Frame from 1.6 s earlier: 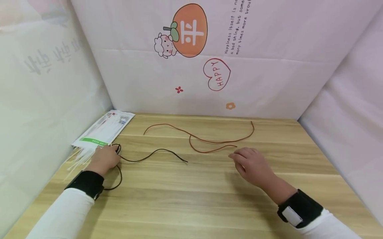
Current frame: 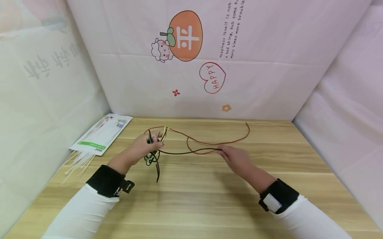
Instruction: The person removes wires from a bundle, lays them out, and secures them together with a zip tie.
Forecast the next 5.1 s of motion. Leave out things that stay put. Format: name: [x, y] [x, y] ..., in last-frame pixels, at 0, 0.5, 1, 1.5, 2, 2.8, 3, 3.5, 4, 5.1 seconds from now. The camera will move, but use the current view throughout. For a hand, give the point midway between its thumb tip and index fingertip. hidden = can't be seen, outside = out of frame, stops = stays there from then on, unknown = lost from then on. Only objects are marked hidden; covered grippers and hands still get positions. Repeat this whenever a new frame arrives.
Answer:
black wire: [174, 153] [170, 147] [175, 148] [175, 148] [178, 147] [180, 148] [181, 144] [184, 139] [183, 140] [187, 137]
black wire: [157, 166] [153, 157] [133, 170] [143, 133] [134, 136] [119, 142] [110, 165] [125, 159] stops
bundle of green wires: [150, 154] [138, 148] hidden hidden hidden hidden [106, 169] [118, 169] stops
yellow wire: [164, 135] [145, 131] [145, 134] [143, 134] [132, 146] [112, 166] [107, 171] [118, 171] stops
left hand: [162, 145] [150, 132] [151, 151] [146, 154] [133, 153] [121, 153] [121, 150] [123, 145] [119, 146] [114, 144]
right hand: [221, 153] [236, 155] [241, 144] [240, 144] [253, 142] [259, 140] [262, 139] [267, 136] [265, 136] [274, 134]

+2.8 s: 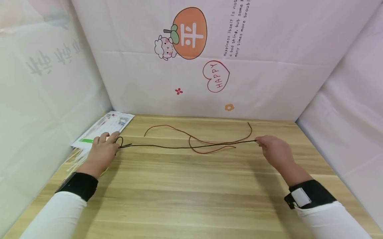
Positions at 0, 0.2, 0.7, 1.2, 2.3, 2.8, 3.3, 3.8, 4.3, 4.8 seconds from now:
black wire: [183, 147] [183, 143] [186, 138] [185, 139] [189, 136] [190, 139] [190, 132] [193, 134] [201, 131] [204, 129]
black wire: [121, 141] [112, 164] [127, 158] stops
bundle of green wires: hidden [108, 167] [120, 168] stops
left hand: [123, 151] [123, 148] [125, 144] [121, 144] [116, 142] [114, 143] [99, 136] [106, 138] [121, 130] [126, 129]
right hand: [262, 141] [266, 140] [271, 137] [268, 136] [278, 135] [280, 135] [287, 131] [291, 132] [297, 135] [294, 134]

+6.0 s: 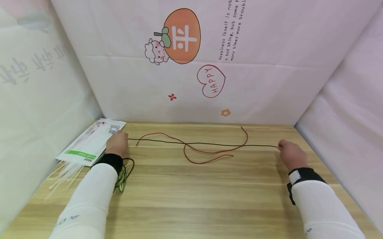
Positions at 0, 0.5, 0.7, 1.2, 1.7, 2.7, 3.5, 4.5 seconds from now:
black wire: [130, 165] [130, 165] [130, 165] [130, 165] [128, 169] [116, 189] [142, 182] [181, 197]
bundle of green wires: [121, 179] [121, 179] [121, 179] [121, 179] [129, 177] [111, 169] [138, 155] [186, 167]
yellow wire: [120, 181] [120, 181] [120, 181] [120, 181] [128, 180] [114, 164] [142, 154] [194, 167]
left hand: [128, 139] [132, 143] [134, 142] [126, 148] [129, 172] [112, 167] [146, 161] [196, 170]
right hand: [283, 148] [279, 155] [279, 155] [269, 148] [247, 159] [241, 164] [212, 164] [197, 167]

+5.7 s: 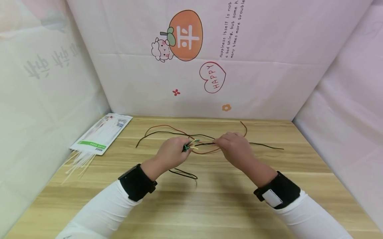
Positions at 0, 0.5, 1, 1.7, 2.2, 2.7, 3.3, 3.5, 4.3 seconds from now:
black wire: [180, 171] [189, 145] [189, 146] [195, 150] [195, 145] [195, 145] [196, 143] [196, 142] [182, 145]
bundle of green wires: [186, 147] [177, 147] [163, 147] [154, 152] [144, 150] [135, 151] [127, 149] [125, 148] [120, 153]
yellow wire: [193, 145] [185, 145] [168, 146] [160, 149] [149, 147] [140, 150] [132, 147] [130, 145] [124, 157]
left hand: [194, 152] [187, 149] [170, 152] [166, 157] [154, 154] [146, 155] [138, 152] [136, 151] [129, 154]
right hand: [219, 144] [230, 139] [251, 139] [259, 139] [263, 138] [267, 136] [268, 135] [267, 136] [250, 142]

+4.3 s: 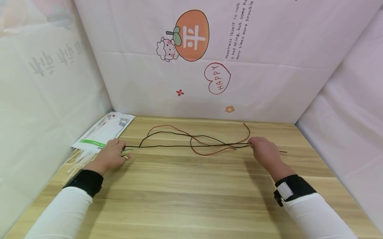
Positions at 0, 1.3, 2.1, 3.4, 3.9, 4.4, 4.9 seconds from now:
black wire: [186, 146] [200, 142] [208, 140] [210, 144] [213, 146] stops
bundle of green wires: [124, 153] [124, 161] stops
left hand: [132, 154] [136, 143] [142, 137] [154, 136] [152, 136] [129, 135] [128, 164]
right hand: [254, 145] [277, 142] [279, 146] [272, 150] [270, 142] [261, 140] [251, 148]

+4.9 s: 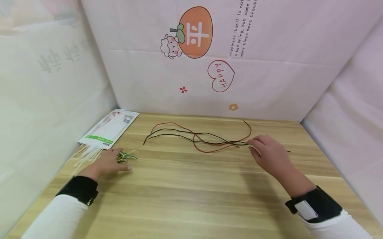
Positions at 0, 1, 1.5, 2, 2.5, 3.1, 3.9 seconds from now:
bundle of green wires: [124, 157] [120, 150] [127, 147] [178, 151] [206, 156] [198, 147] hidden
yellow wire: [126, 156] [125, 150] [133, 144] [184, 153] [213, 157] [213, 154] [207, 157]
left hand: [130, 158] [122, 155] [134, 147] [180, 155] [210, 154] [205, 150] [196, 134]
right hand: [252, 146] [250, 151] [244, 151] [223, 151] [215, 152] [229, 151] [227, 154]

